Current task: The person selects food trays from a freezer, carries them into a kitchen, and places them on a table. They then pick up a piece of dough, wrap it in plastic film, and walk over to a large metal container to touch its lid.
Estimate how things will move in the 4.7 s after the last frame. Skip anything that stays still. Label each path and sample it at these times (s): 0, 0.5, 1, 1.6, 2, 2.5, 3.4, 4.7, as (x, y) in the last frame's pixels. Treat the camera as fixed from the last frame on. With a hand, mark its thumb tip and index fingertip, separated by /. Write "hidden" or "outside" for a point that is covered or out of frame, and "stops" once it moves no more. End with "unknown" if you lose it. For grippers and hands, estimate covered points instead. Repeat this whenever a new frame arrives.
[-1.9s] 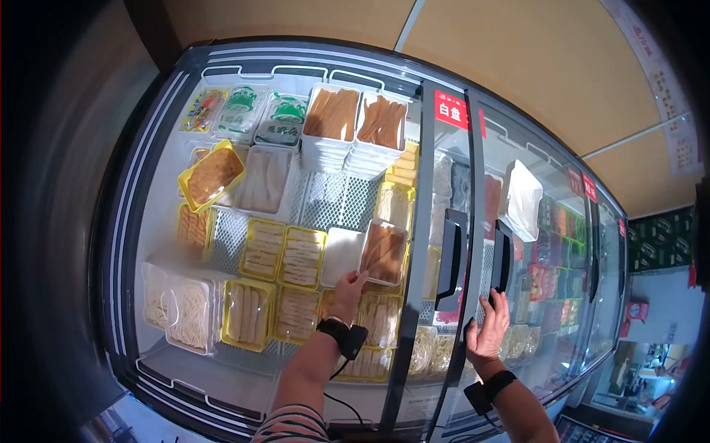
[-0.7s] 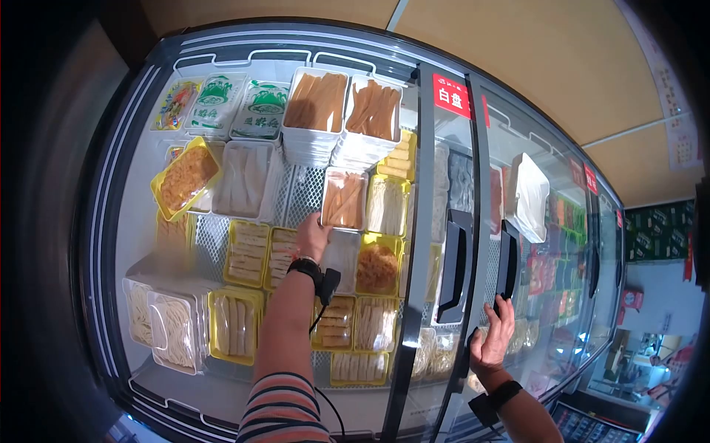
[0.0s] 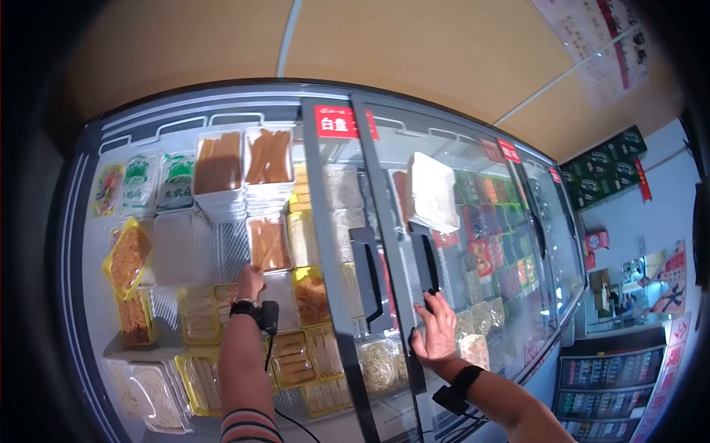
white tray of white slices wrapped in film: (434, 193) (434, 193) (434, 194) (352, 211) (241, 282) (242, 282) (233, 262) (439, 212)
left hand: (261, 270)/(262, 270) (258, 245)/(251, 239) (430, 210)/(419, 212) (309, 264)/(311, 247) (224, 314)/(226, 309) (226, 311)/(229, 306) (219, 289)/(221, 285) (410, 229)/(400, 217)

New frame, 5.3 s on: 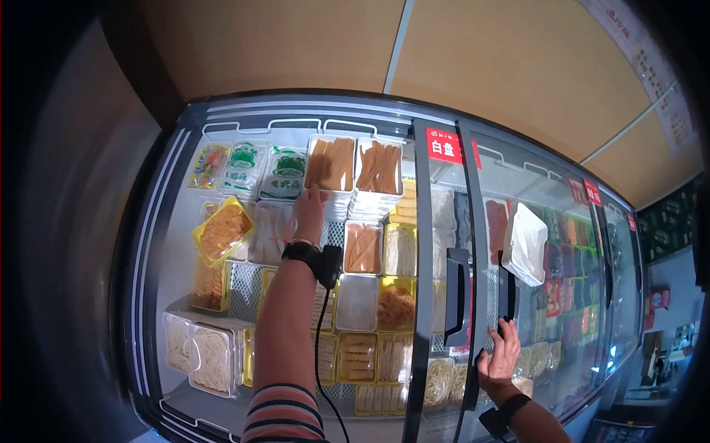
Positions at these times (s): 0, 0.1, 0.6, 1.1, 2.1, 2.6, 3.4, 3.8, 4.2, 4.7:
yellow tray of orange food pieces: (223, 230) (223, 230) (223, 230) (223, 230) (223, 230) (223, 230) (223, 230) (224, 229) (219, 226) (338, 265)
left hand: (318, 185)/(325, 196) (313, 182)/(323, 193) (313, 182)/(326, 192) (314, 182)/(325, 192) (337, 170)/(309, 164) (322, 184)/(309, 168) (233, 286)/(241, 287) (204, 250)/(213, 254) (208, 260)/(214, 262) (342, 303)/(351, 299)

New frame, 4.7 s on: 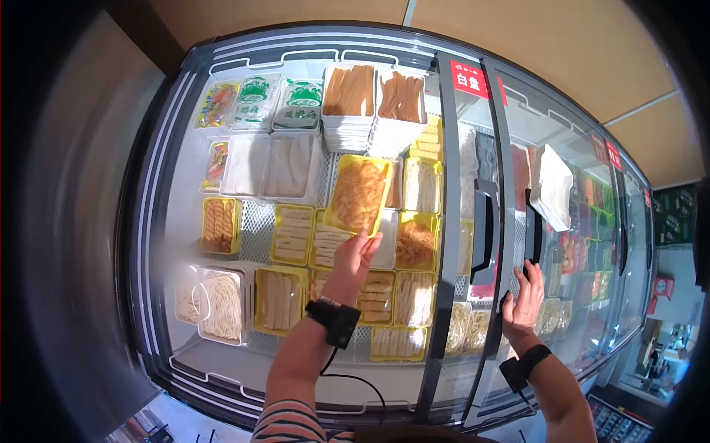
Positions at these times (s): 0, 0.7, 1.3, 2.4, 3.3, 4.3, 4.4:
white tray of white slices wrapped in film: (552, 187) (552, 187) (552, 187) (552, 187) (552, 185) (320, 411) (279, 424)
yellow tray of orange food pieces: (358, 195) (340, 181) stops
left hand: (361, 235)/(371, 232) (354, 202)/(355, 205) (337, 187)/(341, 196) (333, 362)/(329, 357) (293, 416)/(290, 414) outside/(281, 421) outside/(265, 416)
right hand: (512, 294)/(519, 270) (511, 294)/(518, 270) (510, 290)/(518, 268) (515, 300)/(530, 275) (561, 211)/(544, 212) (369, 435)/(359, 428) outside/(320, 438)

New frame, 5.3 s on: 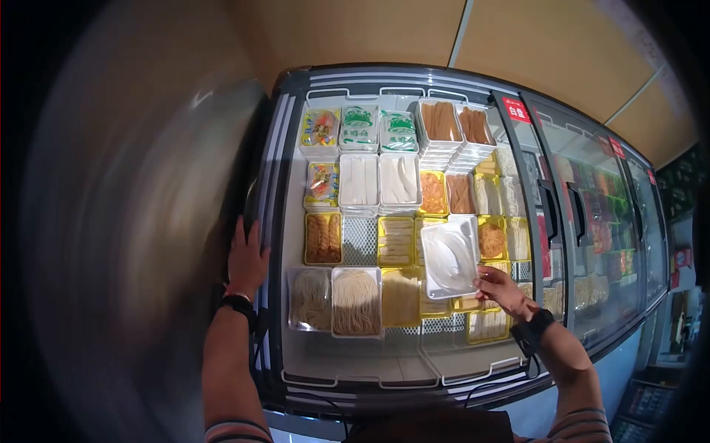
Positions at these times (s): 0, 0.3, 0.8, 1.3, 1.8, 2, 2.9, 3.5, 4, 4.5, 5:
white tray of white slices wrapped in film: (450, 258) (397, 239) (366, 239) (360, 241) stops
right hand: (476, 282)/(474, 272) (419, 251)/(414, 254) (385, 247)/(384, 251) (371, 265)/(372, 252) (364, 262)/(369, 255) (355, 263)/(357, 255) (404, 264)/(404, 263) (358, 353)/(358, 342) (377, 327)/(377, 328) (374, 287)/(381, 282) (372, 310)/(369, 296)

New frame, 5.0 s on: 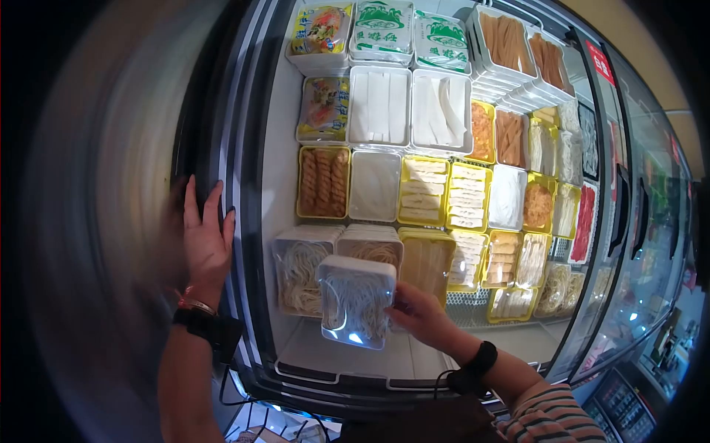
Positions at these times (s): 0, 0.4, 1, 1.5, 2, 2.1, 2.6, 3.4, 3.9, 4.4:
white tray of noodles: (356, 302) (368, 287) (365, 286) (361, 288) (357, 288) (356, 288) (362, 286) (371, 288) stops
left hand: (225, 211)/(218, 182) (225, 213)/(217, 183) (223, 216)/(214, 190) (224, 217)/(213, 191) (225, 216)/(213, 190) (224, 215)/(213, 189) (226, 217)/(213, 190) (226, 214)/(217, 187) (306, 292)/(290, 268) (383, 356)/(396, 342)
right hand: (387, 312)/(385, 287) (399, 292)/(393, 270) (402, 287)/(400, 276) (397, 285)/(397, 277) (397, 288)/(399, 282) (394, 287)/(396, 281) (401, 284)/(404, 276) (460, 378)/(461, 367) (472, 414)/(477, 413) (478, 418)/(480, 415)

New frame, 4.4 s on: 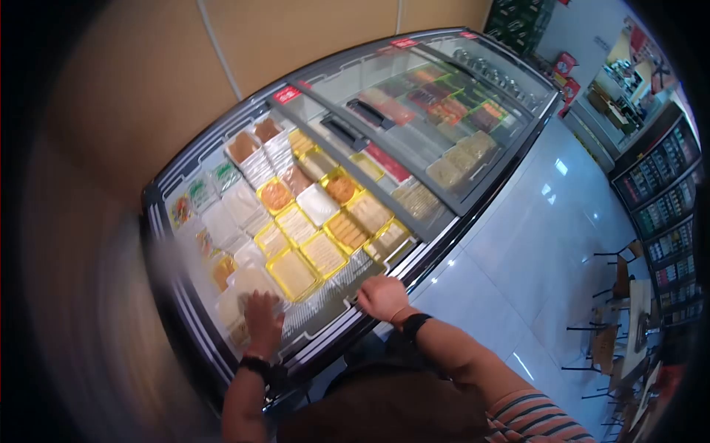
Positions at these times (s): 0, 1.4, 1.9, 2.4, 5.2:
sliding glass freezer lid with black handle: (405, 138) (411, 129) (392, 133) (336, 178) (352, 146)
left hand: (282, 316)/(268, 294) (365, 136)/(360, 127) (351, 153)/(346, 146) (245, 229)/(245, 224) (415, 181)/(400, 164)
right hand: (361, 293)/(370, 294) (464, 180)/(475, 169) (464, 180)/(477, 168) (466, 179)/(479, 167) (576, 250)/(577, 254)

